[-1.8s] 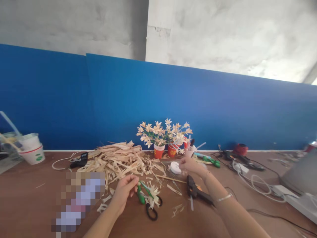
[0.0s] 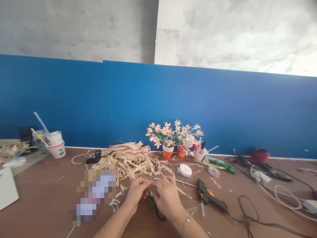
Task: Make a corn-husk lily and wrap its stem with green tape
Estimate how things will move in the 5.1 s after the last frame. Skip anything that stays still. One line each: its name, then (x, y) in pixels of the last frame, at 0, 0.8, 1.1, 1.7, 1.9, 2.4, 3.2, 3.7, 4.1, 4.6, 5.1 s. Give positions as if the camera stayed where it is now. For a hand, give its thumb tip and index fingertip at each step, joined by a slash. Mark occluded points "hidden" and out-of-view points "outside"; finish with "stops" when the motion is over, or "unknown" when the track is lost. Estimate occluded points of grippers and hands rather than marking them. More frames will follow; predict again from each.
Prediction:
corn-husk lily with green stem: (161, 206) (169, 207) (163, 204) (163, 205) (169, 209) (169, 211) (171, 214) (170, 210) (170, 207) (163, 209) (172, 212)
left hand: (152, 182)/(149, 187) (155, 185)/(152, 189) (153, 182)/(150, 188) (153, 185)/(150, 189) (154, 189)/(150, 193) (153, 183)/(149, 190) (154, 187)/(150, 191) (151, 184)/(149, 188) (152, 185)/(149, 190) (153, 183)/(149, 189) (153, 188)/(150, 192)
right hand: (155, 188)/(153, 188) (156, 192)/(155, 190) (156, 187)/(154, 184) (154, 191)/(155, 194) (157, 196)/(156, 197) (155, 190)/(156, 193) (156, 196)/(155, 199) (155, 189)/(154, 192) (155, 193)/(154, 195) (155, 192)/(154, 192) (155, 195)/(155, 197)

